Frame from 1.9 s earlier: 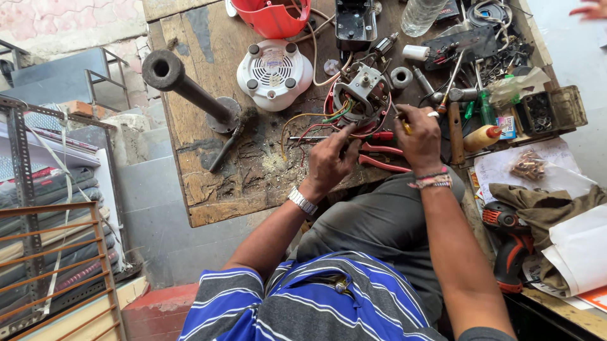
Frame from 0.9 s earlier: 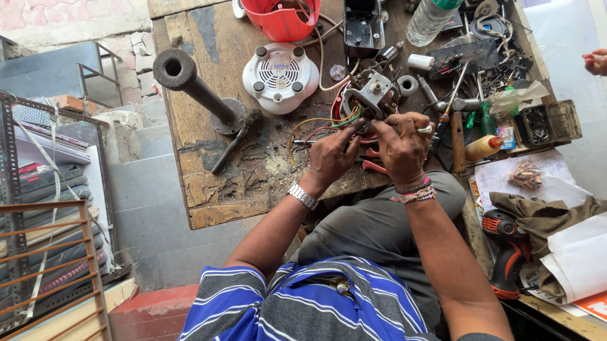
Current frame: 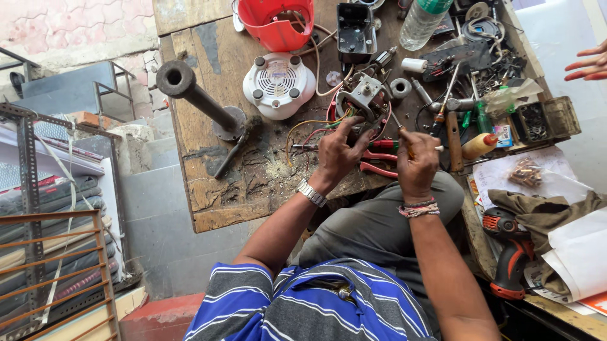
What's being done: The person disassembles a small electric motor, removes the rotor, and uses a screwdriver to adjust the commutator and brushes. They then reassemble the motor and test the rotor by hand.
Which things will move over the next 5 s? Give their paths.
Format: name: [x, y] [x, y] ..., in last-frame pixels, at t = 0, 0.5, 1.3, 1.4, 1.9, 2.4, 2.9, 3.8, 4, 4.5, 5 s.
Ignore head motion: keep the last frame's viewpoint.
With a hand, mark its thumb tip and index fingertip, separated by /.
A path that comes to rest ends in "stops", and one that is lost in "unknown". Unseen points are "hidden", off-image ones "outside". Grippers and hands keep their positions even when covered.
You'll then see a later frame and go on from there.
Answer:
small electric motor with wires: [363, 100] [366, 93] [362, 90] [362, 89] [362, 89] [362, 90] [363, 86] [367, 85] [356, 84] [360, 87] [363, 82]
orange-handled screwdriver: [399, 126] [404, 119] [400, 119] [400, 118] [401, 118] [400, 119] [404, 113] hidden hidden [409, 109] [409, 109]
left hand: [370, 134]/[361, 119] [373, 118]/[370, 109] [370, 115]/[365, 110] [369, 116]/[364, 110] [371, 114]/[362, 110] [367, 112]/[361, 106] [371, 110]/[364, 105] [344, 117]/[334, 102] [323, 81]/[324, 68] [336, 58]/[346, 52] [336, 52]/[345, 48]
right hand: [400, 138]/[404, 129] [404, 131]/[407, 122] [397, 130]/[402, 121] [397, 129]/[402, 121] [397, 128]/[402, 119] [396, 128]/[400, 120] [418, 121]/[422, 115] [402, 116]/[412, 78] [396, 131]/[399, 97] [410, 111]/[418, 100] [399, 114]/[399, 116]

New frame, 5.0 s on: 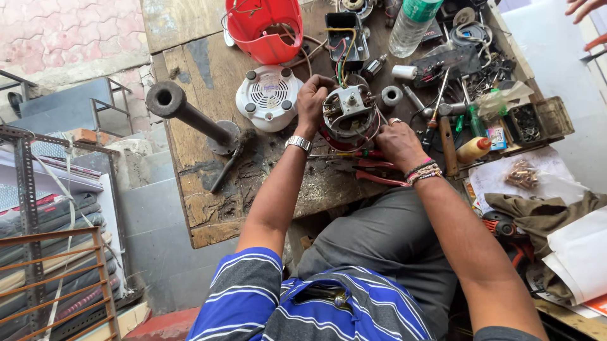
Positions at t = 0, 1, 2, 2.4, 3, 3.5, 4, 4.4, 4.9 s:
small electric motor with wires: [349, 114] [349, 111] [348, 115] [348, 115] [355, 135] [353, 131] stops
long black-handled screwdriver with orange collar: [434, 117] [434, 117] [432, 118] [433, 117] [415, 87] [399, 88] [395, 86] [394, 82] [399, 88]
left hand: [322, 88]/[331, 84] [321, 87]/[330, 82] [321, 83]/[319, 80] [311, 79]/[311, 80] [391, 128]/[404, 108] [388, 117]/[390, 104] [385, 119]/[387, 108] stops
right hand: [385, 140]/[385, 142] [379, 124]/[376, 115] [417, 143]/[435, 138] [420, 144]/[442, 131] [418, 93]/[432, 60] [402, 85]/[413, 35] [400, 83]/[415, 28] [399, 88]/[408, 28] [388, 87]/[414, 27]

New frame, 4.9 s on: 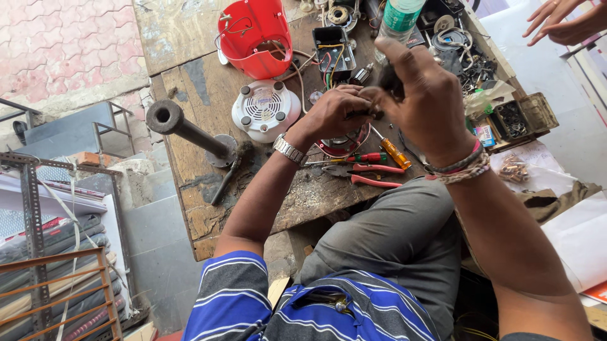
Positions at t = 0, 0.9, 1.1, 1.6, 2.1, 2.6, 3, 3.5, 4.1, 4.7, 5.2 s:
long black-handled screwdriver with orange collar: [381, 97] [371, 87] [371, 91] [376, 91] [369, 90] [371, 92] [374, 93] [381, 93] [374, 88] [365, 88] [366, 79]
right hand: [365, 96]/[380, 44] [356, 97]/[363, 44] [359, 100]/[365, 51] [359, 94]/[365, 40] [359, 98]/[359, 49] [363, 97]/[357, 52] [366, 93]/[364, 49] [376, 92]/[372, 45] [370, 91]/[355, 61] [356, 53]/[354, 69] [348, 82]/[354, 44]

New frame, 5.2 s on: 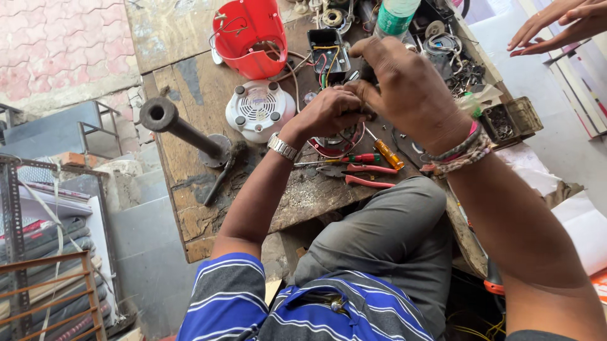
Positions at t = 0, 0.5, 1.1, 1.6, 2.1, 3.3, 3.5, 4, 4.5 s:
long black-handled screwdriver with orange collar: [366, 82] [370, 81] [370, 88] [368, 88] [371, 79] [341, 61] stops
left hand: [366, 121]/[365, 115] [366, 121]/[359, 114] [367, 119]/[367, 112] [363, 120]/[369, 112] [362, 120]/[368, 111] [361, 91]/[357, 89] [358, 92]/[352, 90] [361, 88]/[355, 85] [357, 93]/[350, 93]
right hand: [350, 85]/[356, 49] [354, 78]/[357, 58] [360, 73]/[377, 52] [368, 93]/[366, 71] [361, 89]/[352, 50] [376, 118]/[379, 115] [442, 105]/[444, 105] [371, 152]/[370, 152] [352, 161]/[342, 157]

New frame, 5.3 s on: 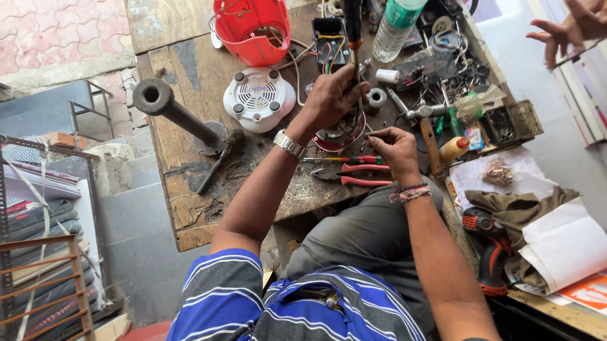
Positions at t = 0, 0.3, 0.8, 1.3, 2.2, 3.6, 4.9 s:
long black-handled screwdriver with orange collar: [356, 49] [357, 47] [357, 44] [358, 46] [375, 80] [373, 78] [371, 82]
left hand: [367, 86]/[358, 84] [369, 85]/[361, 81] [370, 82]/[359, 78] [369, 84]/[362, 80] [372, 112]/[368, 104] [367, 116]/[361, 106] [365, 117]/[368, 104]
right hand: [370, 139]/[370, 135] [369, 122]/[368, 115] [368, 119]/[365, 115] [365, 116]/[366, 116] [367, 73]/[385, 13] [358, 82]/[369, 27] [356, 91]/[362, 45]

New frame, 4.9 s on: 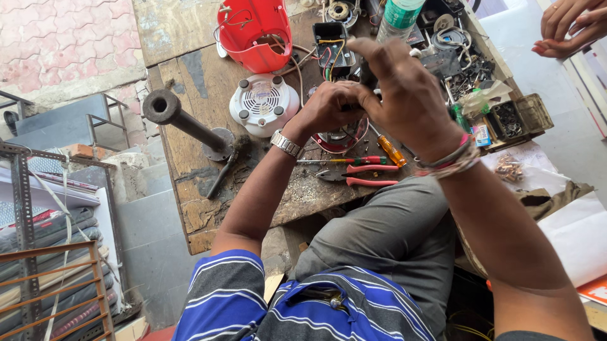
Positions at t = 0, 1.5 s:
right hand: [353, 91]/[356, 46] [371, 31]/[363, 45]

